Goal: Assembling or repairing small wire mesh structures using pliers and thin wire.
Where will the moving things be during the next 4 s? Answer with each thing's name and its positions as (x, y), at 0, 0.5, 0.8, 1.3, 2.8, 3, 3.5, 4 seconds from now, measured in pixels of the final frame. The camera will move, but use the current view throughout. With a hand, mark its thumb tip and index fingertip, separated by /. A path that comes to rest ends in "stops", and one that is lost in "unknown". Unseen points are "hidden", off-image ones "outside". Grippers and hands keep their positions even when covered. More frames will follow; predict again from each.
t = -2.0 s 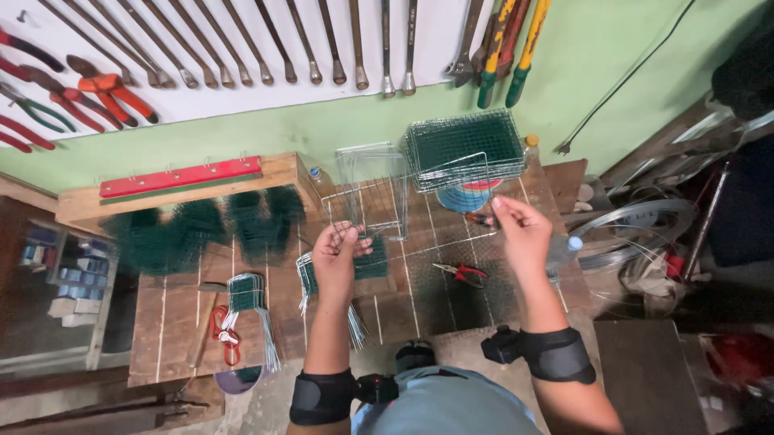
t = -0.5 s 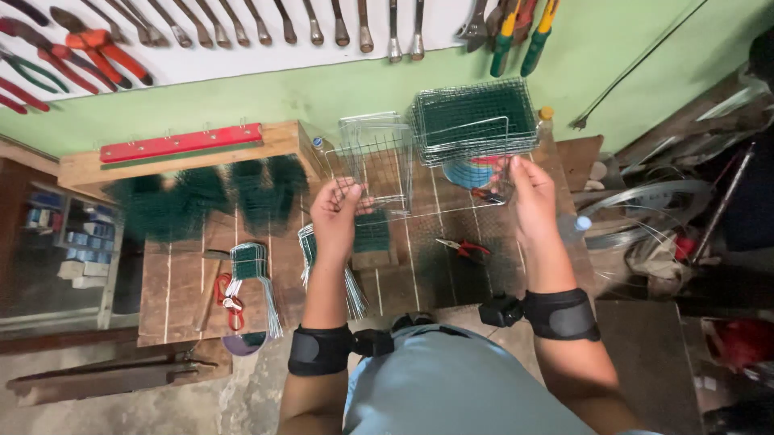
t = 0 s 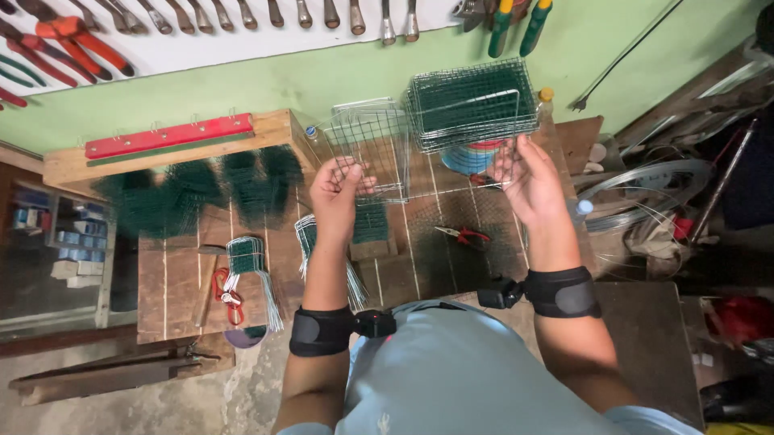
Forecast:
green wire mesh panel with silver rectangular frame: (428, 150) (421, 144) (419, 150) (413, 151) (408, 168) stops
left hand: (354, 167)/(354, 160) (352, 166)/(351, 158) (351, 168)/(350, 160) (347, 169)/(346, 162) (345, 182)/(344, 176) (345, 183)/(345, 176) (348, 182)/(348, 174) (343, 185)/(343, 177)
right hand: (525, 136)/(514, 148) (500, 142)/(502, 131) (498, 149)/(495, 142) (491, 145)/(485, 141) (501, 152)/(493, 158) (500, 153)/(495, 164) (491, 163)/(492, 156) (493, 159)/(485, 159)

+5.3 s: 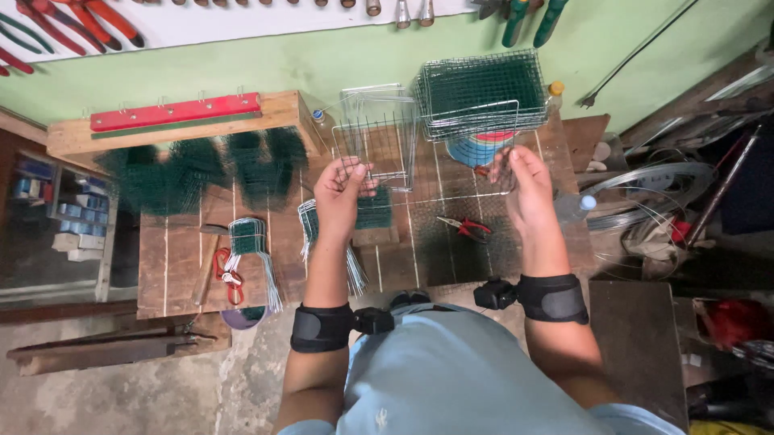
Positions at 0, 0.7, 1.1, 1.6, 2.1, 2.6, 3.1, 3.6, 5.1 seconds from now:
green wire mesh panel with silver rectangular frame: (426, 157) (429, 167) (437, 170) (439, 175) (427, 184) (423, 179) (421, 180) (418, 181) (444, 138)
left hand: (358, 168)/(359, 160) (370, 170)/(368, 163) (372, 174)/(371, 168) (381, 179)/(380, 168) (353, 182)/(359, 174) (353, 184)/(360, 177) (352, 182)/(358, 174) (349, 178)/(354, 171) (365, 137)/(372, 130)
right hand: (514, 153)/(505, 155) (515, 164)/(512, 164) (539, 160)/(529, 151) (544, 158)/(535, 158) (520, 156)/(512, 159) (503, 159)/(506, 151) (504, 163)/(507, 154) (497, 157)/(494, 155) (534, 106)/(532, 97)

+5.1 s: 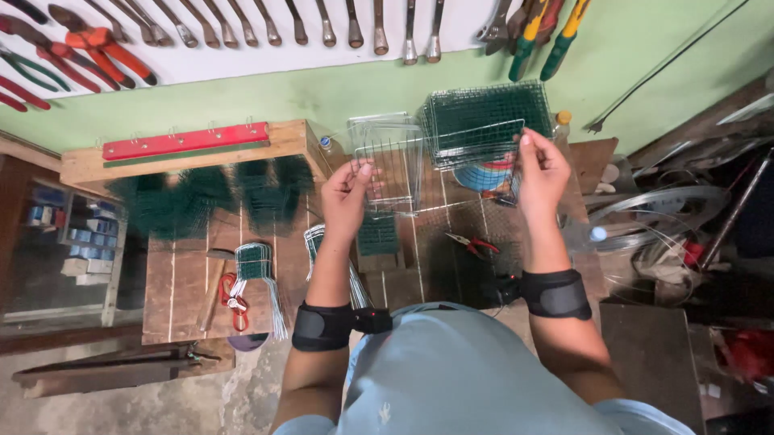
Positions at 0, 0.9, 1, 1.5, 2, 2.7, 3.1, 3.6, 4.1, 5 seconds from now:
green wire mesh panel with silver rectangular frame: (440, 169) (433, 199) (433, 198) (434, 204) (437, 204) (432, 205) (420, 205) (423, 183) (471, 121) (415, 110)
left hand: (365, 168)/(371, 162) (361, 195)/(367, 188) (359, 196)/(364, 187) (360, 196)/(368, 188) (368, 196)/(375, 187) (368, 193)/(374, 187) (352, 185)/(356, 182) (351, 186)/(331, 168) (361, 199)/(338, 175) (396, 184)/(390, 162)
right hand: (527, 140)/(525, 132) (513, 172)/(506, 169) (525, 169)/(511, 166) (526, 170)/(518, 175) (520, 176)/(519, 166) (514, 185)/(510, 182) (497, 195)/(500, 190) (504, 193)/(506, 192) (537, 186)/(534, 185) (503, 167)/(489, 169)

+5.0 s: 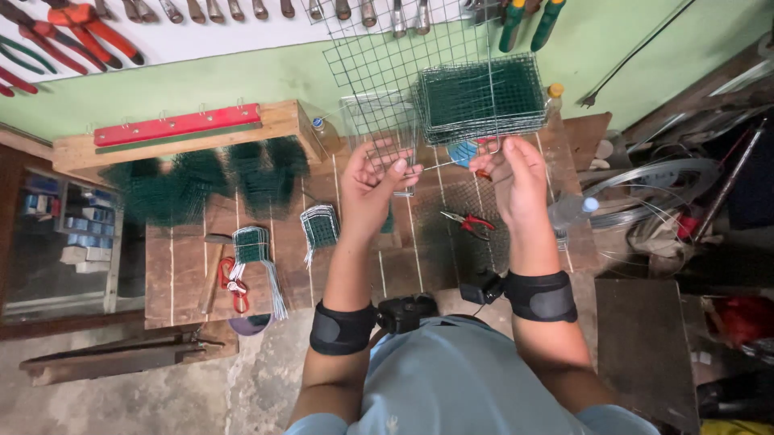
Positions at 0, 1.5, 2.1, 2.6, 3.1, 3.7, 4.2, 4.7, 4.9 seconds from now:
green wire mesh panel with silver rectangular frame: (417, 82) (399, 99) (406, 93) (420, 90) (421, 89) (425, 90) (430, 98) stops
left hand: (399, 163)/(391, 140) (387, 169)/(370, 142) (395, 167)/(390, 150) (408, 171)/(404, 156) (410, 165)/(404, 151) (411, 161)/(404, 143) (412, 168)/(406, 151) stops
right hand: (511, 142)/(496, 144) (481, 159)/(477, 154) (495, 160)/(488, 157) (512, 158)/(504, 163) (499, 145)/(497, 138) (500, 151)/(494, 149) (510, 152)/(496, 156) (502, 156)/(505, 145) (502, 160)/(499, 154)

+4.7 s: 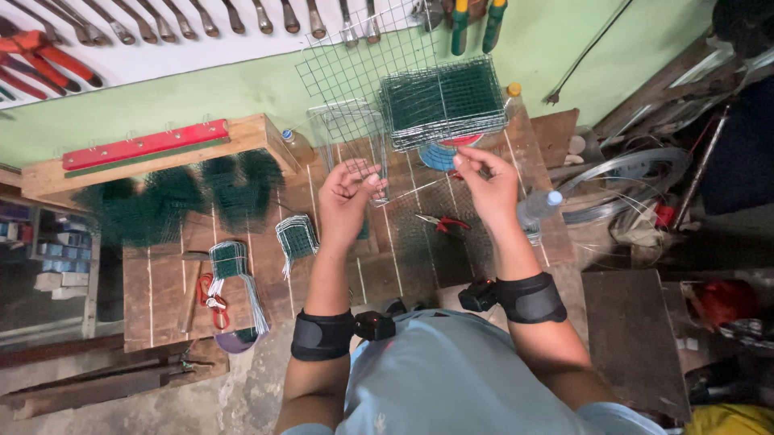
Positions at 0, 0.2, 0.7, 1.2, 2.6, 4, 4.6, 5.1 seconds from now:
green wire mesh panel with silver rectangular frame: (382, 104) (385, 107) (387, 110) (387, 112) (415, 121) (406, 168) (397, 156) (395, 160)
left hand: (373, 179)/(366, 163) (375, 179)/(368, 162) (378, 179)/(372, 163) (378, 181)/(372, 165) (395, 184)/(389, 165) (372, 201)/(374, 189) stops
right hand: (458, 160)/(461, 150) (460, 164)/(457, 158) (463, 166)/(455, 169) (475, 156)/(462, 160) (481, 165)/(475, 162) (474, 188)/(466, 187) (455, 183)/(451, 177) (454, 190)/(452, 189)

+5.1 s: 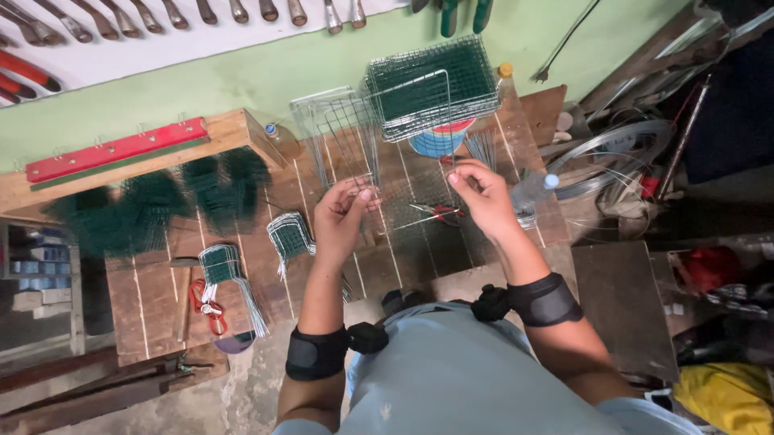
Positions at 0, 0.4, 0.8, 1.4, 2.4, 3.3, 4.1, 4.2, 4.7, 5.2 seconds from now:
green wire mesh panel with silver rectangular frame: (389, 151) (382, 158) (381, 161) (378, 147) (388, 151) (402, 148) (410, 156) (410, 155) (396, 165) (385, 165)
left hand: (366, 193)/(365, 179) (355, 201)/(353, 188) (351, 203)/(350, 191) (357, 196)/(356, 181) (362, 194)/(362, 181) (372, 190)/(373, 176) (373, 191)/(373, 176) (374, 192)/(373, 176) (359, 190)/(358, 178) (355, 185)/(355, 177)
right hand: (451, 179)/(450, 177) (451, 176)/(448, 174) (450, 171)/(437, 172) (440, 166)/(441, 155) (455, 167)/(448, 162) (465, 158)/(464, 149) (463, 164)/(455, 162) (461, 163)/(452, 161) (458, 162)/(452, 153) (454, 152)/(444, 156)

